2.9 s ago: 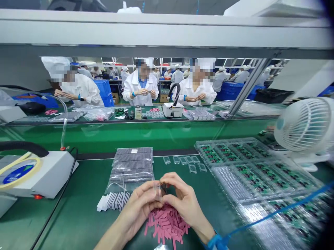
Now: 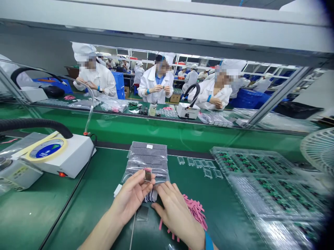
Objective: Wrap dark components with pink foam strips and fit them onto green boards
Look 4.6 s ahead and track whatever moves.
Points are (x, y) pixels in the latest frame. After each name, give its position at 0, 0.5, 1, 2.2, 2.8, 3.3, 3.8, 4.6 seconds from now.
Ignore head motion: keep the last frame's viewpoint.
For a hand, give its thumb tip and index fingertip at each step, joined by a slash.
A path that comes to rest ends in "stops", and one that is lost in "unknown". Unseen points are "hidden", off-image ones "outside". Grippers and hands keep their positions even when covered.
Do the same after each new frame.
dark LCD panel in clear frame: (148, 176) (154, 181) (159, 192) (159, 222) outside outside outside outside
pink foam strip: (148, 169) (154, 176) hidden (158, 211) (140, 247) outside hidden hidden
small white backing card: (155, 195) (172, 179) (166, 192) (169, 216) outside outside outside outside
left hand: (145, 173)/(150, 169) (152, 178)/(159, 179) (157, 188)/(164, 187) (157, 221)/(163, 215) outside outside outside outside
right hand: (156, 203)/(153, 195) (171, 184)/(172, 176) (166, 199)/(164, 197) (178, 230)/(175, 232) outside outside unknown

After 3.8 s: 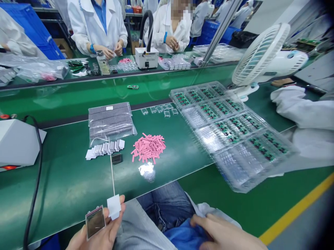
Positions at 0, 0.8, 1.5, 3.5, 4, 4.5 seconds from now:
dark LCD panel in clear frame: (95, 223) (85, 233) (93, 221) (106, 175) (117, 159) (134, 158)
small white backing card: (114, 206) (106, 214) (113, 204) (118, 168) (132, 153) (149, 145)
left hand: (87, 220)/(100, 209) (81, 232)/(93, 217) (88, 219)/(97, 209) (103, 174)/(112, 168) (112, 158)/(126, 151) (131, 157)/(140, 153)
right hand: (201, 243)/(192, 231) (148, 230)/(145, 226) (186, 215)/(187, 218) (154, 213)/(153, 217) (135, 159)/(132, 145) (150, 150)/(145, 140)

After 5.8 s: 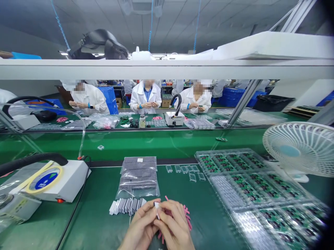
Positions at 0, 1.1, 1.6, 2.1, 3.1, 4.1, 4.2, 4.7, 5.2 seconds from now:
dark LCD panel in clear frame: (156, 210) (153, 188) (151, 189) (152, 190) (153, 191) hidden hidden hidden hidden
small white backing card: (157, 208) (154, 188) (152, 189) (152, 189) (154, 191) hidden hidden hidden hidden
bunch of green circuit boards: hidden (211, 164) (208, 160) (212, 166) (201, 198) (196, 195) stops
green circuit board: hidden hidden hidden hidden hidden (154, 194) (154, 194) (152, 194) (147, 191)
clear plastic frame: (101, 147) (101, 147) (101, 147) (101, 147) (101, 147) (101, 147) (101, 147) (101, 147) (161, 143)
left hand: (158, 207)/(160, 200) (152, 187)/(153, 180) (151, 187)/(151, 180) unknown
right hand: (160, 217)/(157, 213) (208, 163)/(209, 161) (207, 166)/(207, 160) (212, 169)/(212, 164) (202, 200)/(205, 202) (158, 190)/(162, 193) (158, 191)/(162, 194) (157, 177)/(159, 184) (159, 145)/(161, 143)

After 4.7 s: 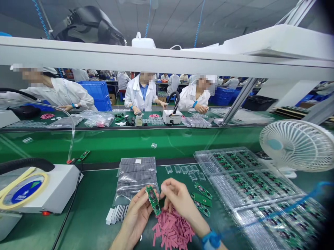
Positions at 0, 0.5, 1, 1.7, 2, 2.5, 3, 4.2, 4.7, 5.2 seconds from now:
green circuit board: (153, 201) (145, 193) (150, 198) (158, 215) (160, 216) (158, 214) (160, 208) (162, 217) (152, 184) (133, 139)
clear plastic frame: (154, 145) (159, 142) (178, 177) (181, 181) stops
left hand: (149, 192)/(151, 186) (144, 189)/(145, 183) (148, 193)/(149, 185) (155, 200)/(158, 193) (156, 201)/(160, 196) (156, 202)/(157, 195) (158, 205)/(155, 201) (164, 217)/(164, 217) (151, 184)/(153, 181) (138, 142)/(135, 143)
right hand: (159, 182)/(161, 188) (157, 144)/(160, 143) (178, 176)/(178, 171) (157, 234)/(154, 198) (158, 237)/(154, 197) (158, 235)/(153, 198) (161, 210)/(160, 211) (170, 216)/(166, 219) (183, 200)/(180, 196) (182, 202)/(179, 199)

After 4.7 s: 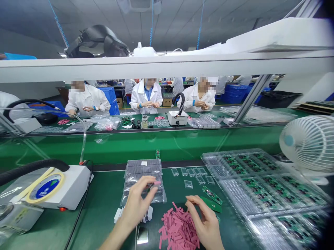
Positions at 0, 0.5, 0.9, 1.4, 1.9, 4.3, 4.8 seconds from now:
green circuit board: (152, 185) (138, 142) (146, 150) stops
dark LCD panel: (142, 235) (142, 235) (142, 235) (142, 235) (142, 233) hidden outside
left hand: (156, 186)/(158, 183) (143, 145)/(141, 145) (141, 169)/(141, 170) (144, 230)/(145, 225) (140, 229)/(138, 233) unknown
right hand: (189, 204)/(186, 199) (189, 205)/(185, 202) (184, 208)/(180, 204) (184, 209)/(180, 205) (184, 211)/(181, 208) unknown

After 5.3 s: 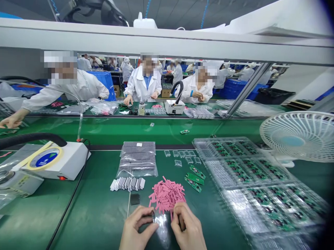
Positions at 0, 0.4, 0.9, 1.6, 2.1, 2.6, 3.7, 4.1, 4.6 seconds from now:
clear plastic frame: (178, 163) (178, 163) (178, 163) (178, 163) (178, 163) (178, 163) (173, 177) (170, 190) (165, 190)
dark LCD panel: (153, 217) (153, 218) (163, 219) (165, 221) (166, 225) (180, 212) (186, 193) (175, 190) (166, 190)
left hand: (158, 223)/(156, 213) (156, 219)/(151, 207) (163, 221)/(155, 209) (161, 215)/(159, 217) unknown
right hand: (177, 216)/(174, 221) (167, 231)/(165, 236) (161, 229)/(159, 216) (164, 231)/(160, 214) (163, 236)/(161, 217) (178, 215)/(178, 206) (184, 195)/(183, 187) (173, 195)/(171, 185) (185, 184)/(182, 188)

